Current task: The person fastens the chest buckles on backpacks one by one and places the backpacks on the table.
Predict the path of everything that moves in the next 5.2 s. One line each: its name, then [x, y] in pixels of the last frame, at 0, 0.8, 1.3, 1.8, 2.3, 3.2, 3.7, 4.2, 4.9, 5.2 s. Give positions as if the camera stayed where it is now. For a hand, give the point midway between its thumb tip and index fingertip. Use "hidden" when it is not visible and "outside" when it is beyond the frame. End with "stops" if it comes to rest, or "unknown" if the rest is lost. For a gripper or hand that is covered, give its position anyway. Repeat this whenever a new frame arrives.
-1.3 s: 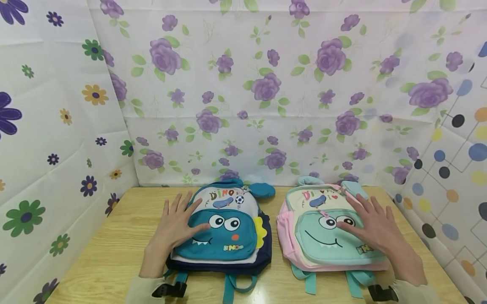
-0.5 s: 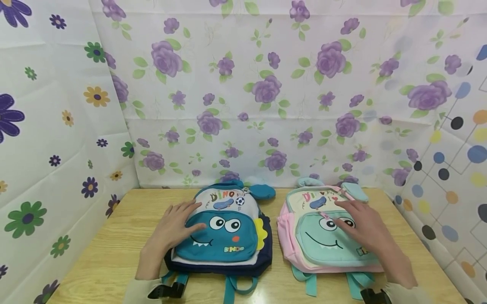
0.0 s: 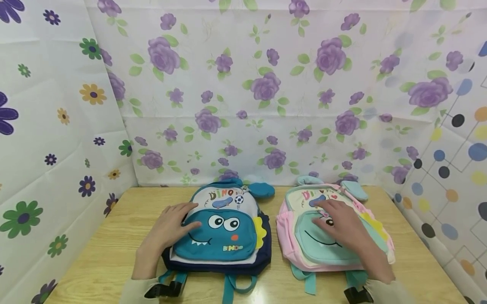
blue dinosaur backpack: [219, 228] [219, 228] [219, 228] [219, 228] [219, 228] [218, 227] [219, 225] [219, 224] [221, 221] [223, 218]
left hand: [198, 211] [194, 211] [191, 211] [187, 212] [184, 214] [184, 211] [181, 204] [182, 199] [180, 191] [184, 190]
right hand: [308, 211] [279, 220] [269, 227] [260, 232] [257, 234] stops

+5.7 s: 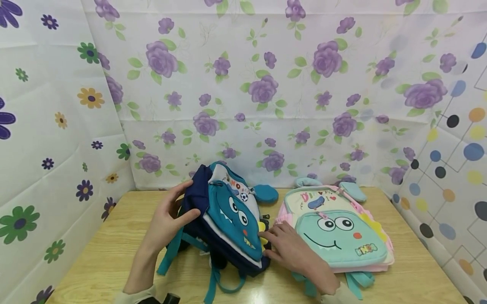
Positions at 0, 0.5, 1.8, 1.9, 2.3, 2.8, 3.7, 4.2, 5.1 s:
blue dinosaur backpack: [224, 220] [225, 219] [216, 216] [216, 217] [219, 216] [224, 213] [235, 212] [242, 211] [253, 211]
left hand: [193, 194] [201, 195] [198, 197] [198, 197] [203, 192] [213, 188] [235, 183] [249, 181] [278, 190]
right hand: [256, 240] [254, 241] [250, 226] [252, 225] [260, 218] [269, 212] [272, 204] [274, 199] [287, 189]

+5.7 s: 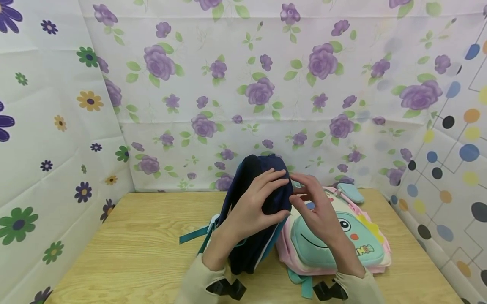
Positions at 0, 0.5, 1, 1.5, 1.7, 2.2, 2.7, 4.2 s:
blue dinosaur backpack: [254, 213] [257, 213] [259, 214] [259, 214] [259, 214] [259, 215] [259, 216] [251, 225]
left hand: [284, 196] [286, 197] [251, 196] [223, 199] [216, 201] [215, 209] [219, 218] [217, 219]
right hand: [286, 185] [286, 187] [286, 187] [287, 187] [287, 186] [288, 187] [289, 187] [290, 206]

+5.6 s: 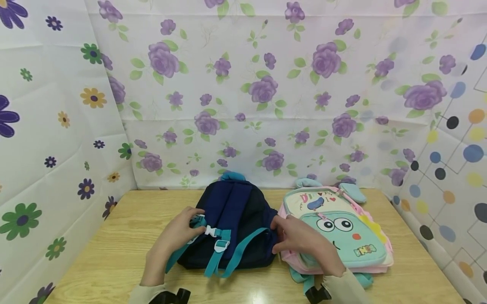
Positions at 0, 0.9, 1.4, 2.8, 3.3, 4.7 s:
right hand: [268, 237] [264, 239] [263, 231] [214, 222] [206, 229] [219, 223]

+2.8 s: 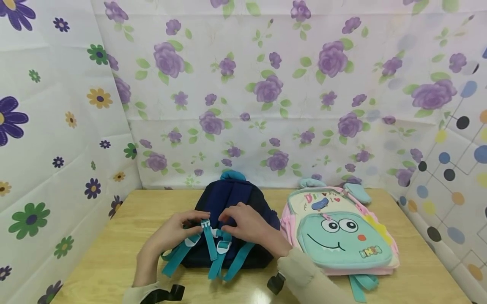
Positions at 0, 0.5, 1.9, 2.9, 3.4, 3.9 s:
left hand: [205, 219] [205, 221] [200, 216] [207, 217] [217, 219] [223, 220]
right hand: [219, 222] [211, 228] [224, 223] [236, 219] stops

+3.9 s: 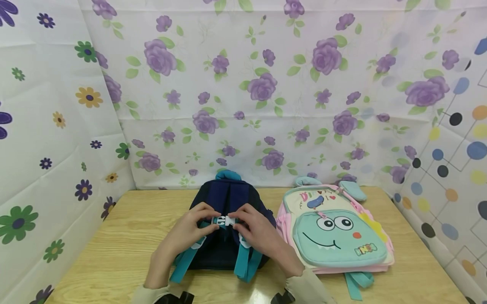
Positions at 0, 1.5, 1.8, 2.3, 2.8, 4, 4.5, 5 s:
left hand: [218, 220] [224, 222] [224, 224] [225, 224] [224, 222] [224, 223] [225, 223] [234, 226]
right hand: [228, 219] [228, 222] [228, 223] [231, 223] [241, 222] [291, 221] [317, 219] [338, 215]

